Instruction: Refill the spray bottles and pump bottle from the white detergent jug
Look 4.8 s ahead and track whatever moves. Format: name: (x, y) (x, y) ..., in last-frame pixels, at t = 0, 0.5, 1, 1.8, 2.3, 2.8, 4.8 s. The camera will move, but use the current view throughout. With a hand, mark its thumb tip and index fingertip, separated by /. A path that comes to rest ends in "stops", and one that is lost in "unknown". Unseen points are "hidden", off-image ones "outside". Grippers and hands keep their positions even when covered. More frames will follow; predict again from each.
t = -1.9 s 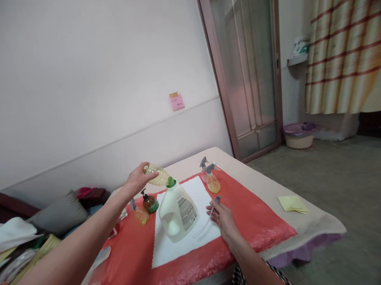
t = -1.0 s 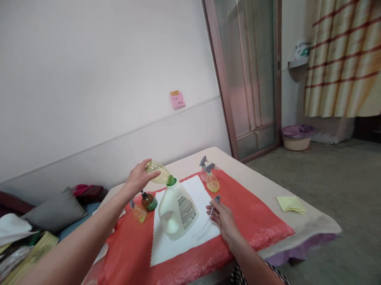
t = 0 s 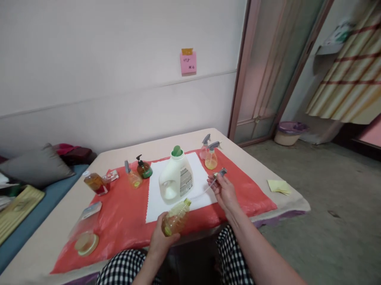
yellow translucent spray bottle: (176, 219) (180, 213) (182, 209) (186, 214) (186, 210) (187, 210) (144, 183)
grey trigger spray head with tube: (219, 175) (195, 184) (195, 183) (199, 188) (201, 189) (202, 189) (136, 167)
left hand: (177, 233)/(168, 214) (182, 228)/(171, 207) (181, 220)/(170, 205) (184, 223)/(180, 211) (173, 211)/(178, 207) (177, 213)/(182, 207) (148, 177)/(139, 176)
right hand: (217, 173)/(215, 175) (193, 193)/(189, 188) (192, 191)/(189, 189) (197, 196)/(194, 193) (198, 193)/(196, 191) (198, 192)/(196, 192) (190, 198)/(186, 195)

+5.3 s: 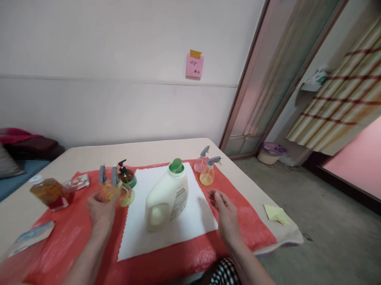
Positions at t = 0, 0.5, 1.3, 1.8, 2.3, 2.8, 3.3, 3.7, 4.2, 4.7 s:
yellow translucent spray bottle: (207, 176) (206, 177) outside hidden outside (143, 272) (144, 186) (147, 176) (150, 164) (158, 154)
grey trigger spray head with tube: (214, 161) (214, 161) outside hidden hidden (249, 209) (231, 212) stops
left hand: (115, 191)/(99, 193) (118, 192)/(97, 187) outside unknown
right hand: (215, 193)/(210, 191) (208, 162)/(209, 160) outside unknown

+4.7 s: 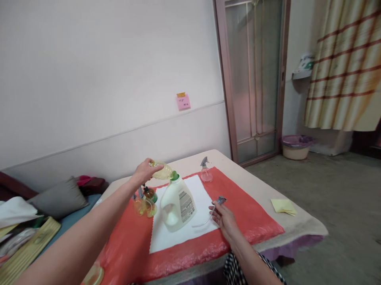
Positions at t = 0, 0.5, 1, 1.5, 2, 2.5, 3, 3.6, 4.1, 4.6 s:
yellow translucent spray bottle: (161, 171) (164, 167) (164, 169) (159, 200) (176, 249) (183, 243) (183, 240) (183, 235) stops
grey trigger spray head with tube: (219, 202) (219, 201) (219, 202) (216, 203) (212, 204) (192, 215) (193, 209) (193, 210) (196, 210) (197, 208)
left hand: (163, 166)/(155, 164) (169, 161)/(160, 158) (167, 164)/(158, 160) (159, 211)/(152, 199) (175, 269)/(168, 242) (185, 264)/(175, 236) (188, 258)/(178, 234) (188, 245)/(173, 228) (186, 248)/(175, 228) (182, 247)/(175, 227)

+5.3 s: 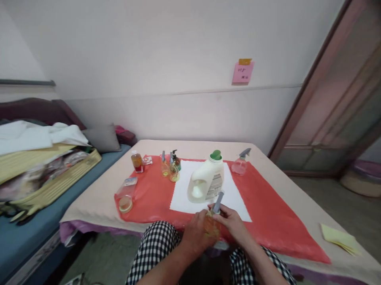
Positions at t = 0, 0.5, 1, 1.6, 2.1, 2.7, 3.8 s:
yellow translucent spray bottle: (211, 226) (163, 175) (165, 178) stops
grey trigger spray head with tube: (218, 203) (153, 161) (161, 161) stops
pink translucent spray bottle: (239, 166) (239, 166) (239, 166) (239, 166) (238, 166) (223, 205) (212, 219)
grey trigger spray head with tube: (245, 153) (245, 153) (245, 153) (245, 153) (246, 155) (247, 186) (245, 180)
left hand: (217, 234)/(212, 213) (168, 175)/(157, 170) (169, 173)/(154, 166) (197, 193)/(198, 191) (198, 191)/(199, 191) (224, 221)/(209, 191) (202, 205)/(218, 217)
right hand: (213, 214)/(211, 206) (228, 201)/(220, 200) (230, 196)/(224, 198) (239, 169)/(240, 170) (241, 155)/(244, 155) (240, 185)/(237, 186) (244, 191)/(236, 185)

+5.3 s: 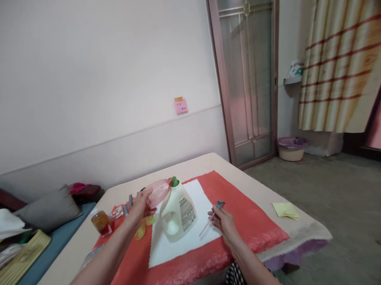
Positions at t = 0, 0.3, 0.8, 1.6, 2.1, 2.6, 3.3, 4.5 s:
pink translucent spray bottle: (157, 192) (156, 190) (158, 184) (165, 173) (163, 178) (161, 226) (176, 244) (182, 246)
grey trigger spray head with tube: (219, 206) (219, 206) (221, 206) (222, 206) (220, 207) (216, 208) (199, 210) (190, 214)
left hand: (152, 188)/(151, 193) (155, 183)/(149, 188) (159, 179)/(151, 177) (168, 174)/(161, 161) (164, 178)/(157, 166) (163, 237)/(152, 223) (179, 261)/(169, 241) (187, 265)/(176, 243)
right hand: (212, 205)/(213, 209) (212, 204)/(213, 209) (213, 204)/(214, 209) (214, 205)/(214, 210) (213, 206)/(214, 211) (211, 207)/(212, 208) (197, 215)/(198, 212) (192, 221)/(189, 218)

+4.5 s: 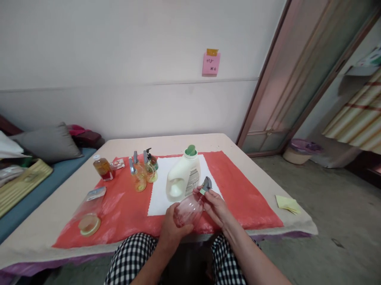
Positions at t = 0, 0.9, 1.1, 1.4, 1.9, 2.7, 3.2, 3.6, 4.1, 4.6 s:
left hand: (189, 224)/(179, 204) (190, 223)/(184, 209) (191, 225)/(182, 207) (191, 223)/(177, 202) (180, 205)/(178, 198) (185, 211)/(184, 202) (174, 202)/(187, 206) (181, 207)/(182, 200) (188, 215)/(185, 203) (183, 210)/(181, 200)

